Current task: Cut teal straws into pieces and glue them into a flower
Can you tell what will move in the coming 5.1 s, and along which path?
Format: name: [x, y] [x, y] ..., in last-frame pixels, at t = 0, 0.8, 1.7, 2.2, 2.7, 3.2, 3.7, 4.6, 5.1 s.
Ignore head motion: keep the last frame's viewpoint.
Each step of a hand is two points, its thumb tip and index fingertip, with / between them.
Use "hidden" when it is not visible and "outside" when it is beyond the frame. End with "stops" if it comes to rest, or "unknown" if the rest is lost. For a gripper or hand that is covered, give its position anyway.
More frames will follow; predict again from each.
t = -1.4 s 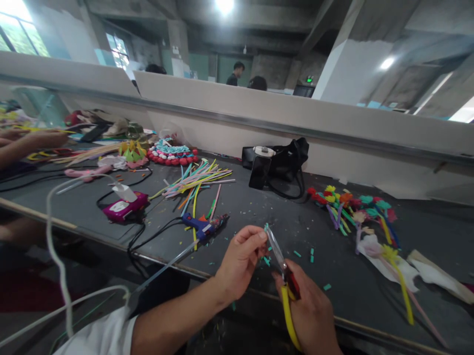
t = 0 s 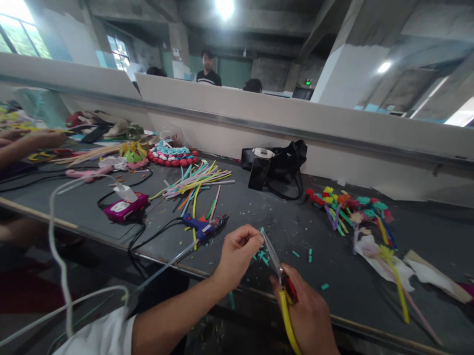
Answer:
yellow and red handled scissors: [282, 278] [297, 280] [306, 272] [299, 278] [278, 276] [274, 275] [275, 276] [321, 280] [315, 279]
short teal straw piece: [261, 232] [269, 243] [273, 248] [275, 250] [260, 230] [258, 229] [259, 229] hidden hidden
short teal straw piece: [295, 253] [295, 253] [295, 253] [295, 253] [295, 253] [295, 253] [295, 253] [295, 253] [286, 250]
left hand: [264, 236]/[262, 247] [273, 251]/[269, 259] [276, 276]/[275, 279] [272, 255]/[271, 258] [259, 235]/[259, 239] [258, 234]/[258, 240] [259, 235]/[259, 240] [252, 238]/[256, 238] [307, 256]/[308, 258]
right hand: [276, 279]/[277, 268] [282, 273]/[285, 265] [286, 264]/[290, 255] [283, 268]/[287, 257] [269, 279]/[274, 265] [267, 277]/[271, 264] [268, 277]/[270, 265] [306, 273]/[302, 268] unknown

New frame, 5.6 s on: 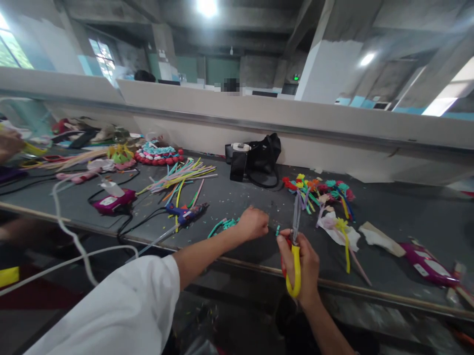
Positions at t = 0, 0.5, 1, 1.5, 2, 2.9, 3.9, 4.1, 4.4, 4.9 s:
yellow and red handled scissors: [263, 243] [259, 243] [248, 239] [251, 240] [241, 243] [242, 246] [254, 238] [257, 237] [255, 237] [247, 245]
short teal straw piece: [241, 223] [228, 219] [236, 231] [229, 219] [221, 206] [223, 206] hidden hidden hidden [227, 206]
left hand: [266, 228]/[266, 229] [228, 217]/[227, 218] [234, 234]/[234, 235] [234, 238]/[234, 239] [222, 209]/[221, 211] [224, 210]/[223, 212] [236, 239]/[237, 240] [238, 241]/[239, 240] [238, 241]/[240, 242] [226, 210]/[227, 210]

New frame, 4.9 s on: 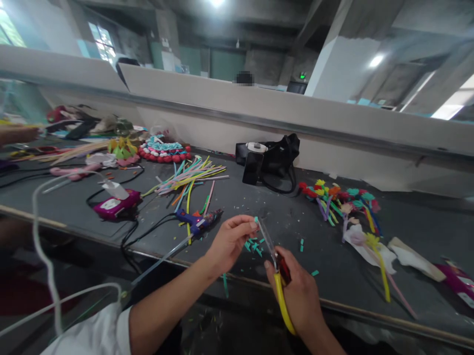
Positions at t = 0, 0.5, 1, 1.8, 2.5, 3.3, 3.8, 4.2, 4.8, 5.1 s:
yellow and red handled scissors: [276, 265] [276, 267] [273, 265] [293, 262] [285, 263] [269, 265] [269, 265] [275, 267] [272, 268] [294, 267]
short teal straw piece: [256, 220] [257, 222] [258, 221] [259, 228] [261, 234] [250, 221] [249, 221] [249, 222] [252, 224] [270, 249]
left hand: [257, 226]/[257, 225] [259, 228]/[258, 228] [260, 229]/[258, 229] [267, 260]/[267, 264] [261, 241]/[260, 243] [251, 226]/[251, 229] [252, 227]/[250, 230] [251, 227]/[250, 230] [255, 228]/[257, 233] [268, 252]/[267, 254]
right hand: [270, 263]/[273, 251] [271, 265]/[271, 253] [270, 265]/[267, 260] [277, 255]/[277, 242] [273, 256]/[278, 244] [263, 264]/[266, 252] [265, 264]/[265, 254] [264, 262]/[267, 259] [266, 266]/[268, 255] [277, 257]/[281, 244]

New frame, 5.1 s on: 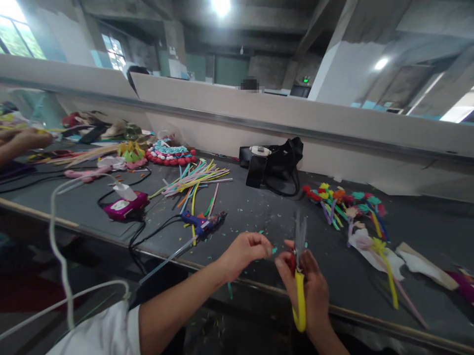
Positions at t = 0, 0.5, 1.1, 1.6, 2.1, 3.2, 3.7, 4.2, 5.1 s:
yellow and red handled scissors: [298, 269] [297, 266] [291, 266] [275, 270] [274, 270] [295, 269] [343, 281] [359, 277] [272, 268]
short teal straw piece: [274, 250] [271, 245] [268, 238] [255, 224] [256, 225] hidden hidden hidden hidden
short teal straw piece: [306, 252] [306, 252] [306, 252] [306, 252] [306, 252] [306, 252] [306, 252] [289, 243] [253, 222]
left hand: [272, 254]/[271, 256] [275, 263]/[273, 267] [267, 245]/[268, 246] [257, 230]/[256, 230] [258, 230]/[256, 230] [256, 239]/[256, 241] [278, 240]/[281, 239] [313, 257]/[313, 255] [255, 226]/[252, 227]
right hand: [281, 259]/[286, 246] [280, 257]/[283, 245] [276, 258]/[281, 248] [266, 269]/[271, 257] [264, 269]/[267, 259] [284, 267]/[286, 264] [330, 277]/[329, 271] [342, 273]/[341, 266] [268, 267]/[269, 256]

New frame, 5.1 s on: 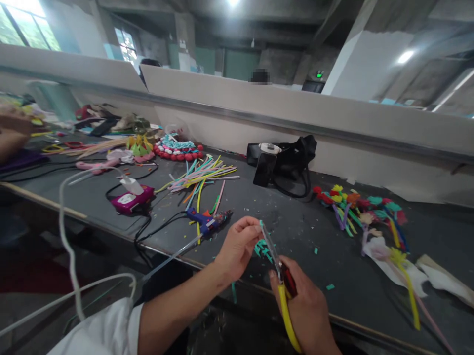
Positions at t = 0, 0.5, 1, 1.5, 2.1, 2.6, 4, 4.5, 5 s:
yellow and red handled scissors: [281, 274] [282, 277] [280, 275] [279, 275] [311, 279] [312, 285] [281, 275] stops
short teal straw piece: [261, 224] [264, 228] [264, 227] [263, 226] [286, 271] hidden [263, 228] stops
left hand: [265, 229]/[261, 230] [267, 233]/[263, 234] [267, 234]/[262, 234] [266, 234]/[262, 234] [285, 279]/[282, 277] [278, 280]/[280, 281] [264, 235]/[261, 236] stops
right hand: [276, 273]/[277, 260] [277, 274]/[276, 264] [277, 276]/[274, 265] [276, 277]/[272, 269] [291, 267]/[295, 254] [288, 276]/[293, 257] [278, 274]/[282, 261] [279, 277]/[279, 263] [277, 278]/[277, 264]

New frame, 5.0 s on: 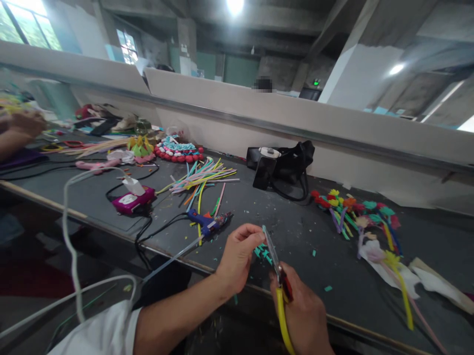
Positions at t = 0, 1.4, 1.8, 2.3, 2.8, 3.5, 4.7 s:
yellow and red handled scissors: [279, 276] [314, 278] [307, 280] [289, 280] [289, 282] [324, 291] [365, 304]
short teal straw piece: [264, 229] hidden [277, 247] [269, 235] [271, 234] hidden hidden
left hand: [266, 236]/[264, 237] [285, 275]/[284, 280] [279, 254]/[277, 256] [272, 239]/[270, 243] [272, 240]/[271, 244] [265, 238]/[267, 242] [311, 256]/[307, 256]
right hand: [277, 278]/[277, 265] [297, 267]/[299, 256] [291, 270]/[295, 259] [285, 281]/[287, 267] [285, 283]/[284, 271] [313, 282]/[313, 275] [343, 287]/[343, 275]

